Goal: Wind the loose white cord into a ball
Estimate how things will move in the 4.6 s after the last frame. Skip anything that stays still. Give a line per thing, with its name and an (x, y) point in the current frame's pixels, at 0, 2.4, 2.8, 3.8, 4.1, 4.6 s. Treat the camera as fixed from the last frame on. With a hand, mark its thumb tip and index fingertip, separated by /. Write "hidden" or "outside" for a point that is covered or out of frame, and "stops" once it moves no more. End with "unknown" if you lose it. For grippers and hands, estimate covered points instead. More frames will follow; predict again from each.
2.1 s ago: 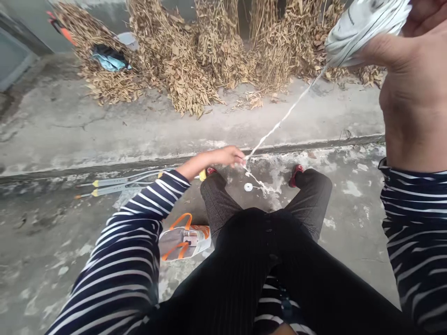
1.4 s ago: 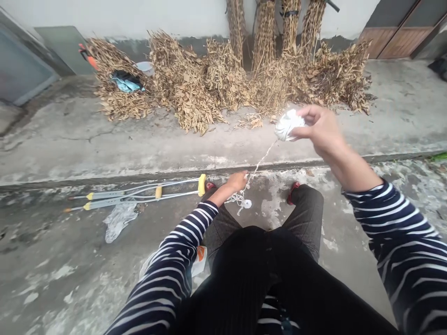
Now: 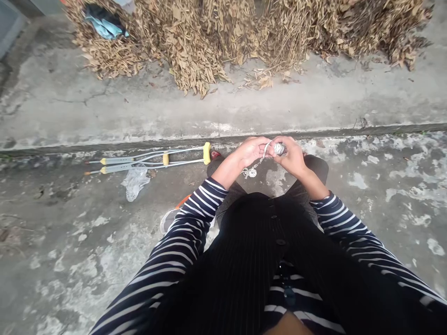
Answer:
ball of white cord: (278, 149) hidden (412, 114) (407, 89) (354, 102) (308, 126)
left hand: (270, 141)/(273, 146) (278, 133)/(281, 135) (250, 102)/(254, 106) (311, 114)/(311, 118) (253, 153)/(258, 152) (301, 135)/(303, 121)

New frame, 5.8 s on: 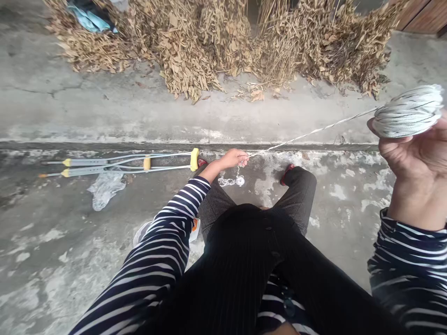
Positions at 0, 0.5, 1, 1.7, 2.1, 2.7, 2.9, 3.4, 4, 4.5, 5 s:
ball of white cord: (409, 113) (295, 141) (293, 160) (276, 174) (268, 174) (273, 179) (271, 178) (273, 172) (281, 170) (317, 144) (308, 152)
left hand: (250, 159)/(247, 164) (288, 146)/(289, 132) (284, 143)/(282, 151) (273, 147)/(260, 149) (268, 136)/(262, 139) (266, 167)/(260, 171) (264, 158)/(258, 160) (255, 141)/(253, 140) (270, 164)/(273, 163) (252, 175)/(249, 181) (261, 147)/(269, 141)
right hand: (408, 116)/(414, 104) (299, 141)/(295, 137) (299, 165)/(289, 145) (278, 182)/(270, 159) (270, 182)/(263, 165) (277, 185)/(272, 165) (274, 185)/(272, 168) (278, 178)/(269, 166) (286, 174)/(282, 161) (323, 146)/(326, 138) (311, 156)/(309, 148)

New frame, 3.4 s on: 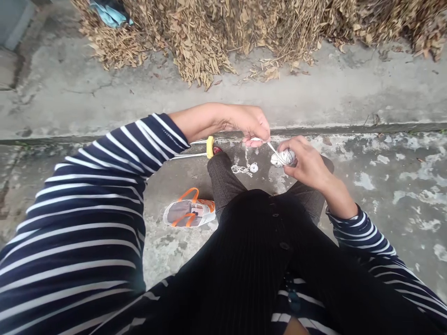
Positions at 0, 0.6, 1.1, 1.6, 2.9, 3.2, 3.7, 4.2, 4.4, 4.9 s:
ball of white cord: (284, 158) (292, 157) (338, 125) (324, 135) (319, 131) (313, 128) (303, 128) (300, 121) (301, 121) (310, 101)
left hand: (265, 125)/(262, 124) (281, 150)/(284, 149) (263, 161)/(259, 168) (273, 131)/(282, 124) (293, 155)/(290, 159) (291, 153)/(292, 154) (301, 155)/(298, 158) (287, 137)/(286, 145) (289, 143)/(284, 152) (278, 148)/(270, 160)
right hand: (290, 165)/(280, 152) (297, 161)/(294, 147) (346, 127)/(351, 117) (328, 140)/(327, 129) (326, 130)/(327, 126) (318, 132)/(318, 126) (303, 131)/(308, 122) (302, 126)/(308, 120) (302, 125)/(307, 116) (305, 112)/(318, 97)

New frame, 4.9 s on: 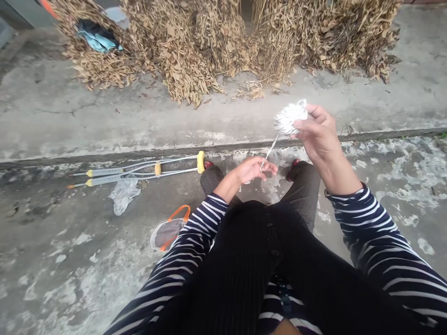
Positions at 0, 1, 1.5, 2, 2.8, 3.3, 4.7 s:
ball of white cord: (291, 117) hidden hidden (374, 73) (356, 65) (305, 70) (283, 141)

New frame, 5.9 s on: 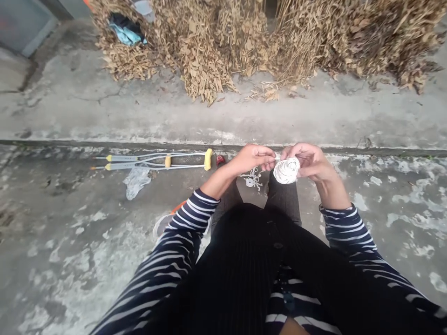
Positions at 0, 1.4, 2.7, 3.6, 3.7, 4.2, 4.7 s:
ball of white cord: (286, 169) (286, 177) (285, 138) (283, 138) (282, 137) (277, 140) (278, 139)
left hand: (275, 160)/(275, 163) (266, 166)/(270, 171) (271, 158)/(272, 145) (275, 159)/(278, 152) (273, 158)/(277, 156) (274, 151)/(274, 156) (273, 150)/(275, 153)
right hand: (292, 178)/(289, 161) (290, 186)/(291, 165) (281, 146)/(296, 130) (283, 143)/(289, 130) (282, 143)/(287, 130) stops

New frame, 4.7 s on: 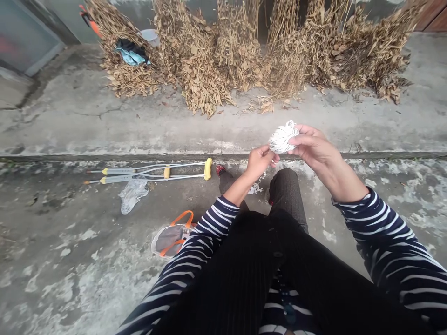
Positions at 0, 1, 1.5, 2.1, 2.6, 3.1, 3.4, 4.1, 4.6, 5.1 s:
ball of white cord: (284, 138) (299, 123) (279, 135) (291, 123) (283, 134) (282, 139) (299, 152) (294, 174) (298, 165) (298, 170)
left hand: (277, 151)/(278, 154) (269, 172)/(271, 167) (278, 146)/(279, 145) (275, 166)/(275, 168) (272, 161)/(272, 160) (274, 142)/(277, 140) (283, 152)/(281, 157) (274, 168)/(278, 169) (270, 158)/(272, 160) (285, 160)/(285, 165)
right hand: (286, 142)/(288, 132) (298, 128)/(306, 117) (280, 140)/(286, 128) (289, 131)/(298, 118) (284, 143)/(285, 128) (286, 143)/(283, 132) (305, 154)/(299, 142) (302, 180)/(297, 163) (305, 176)/(306, 156) (305, 177)/(304, 159)

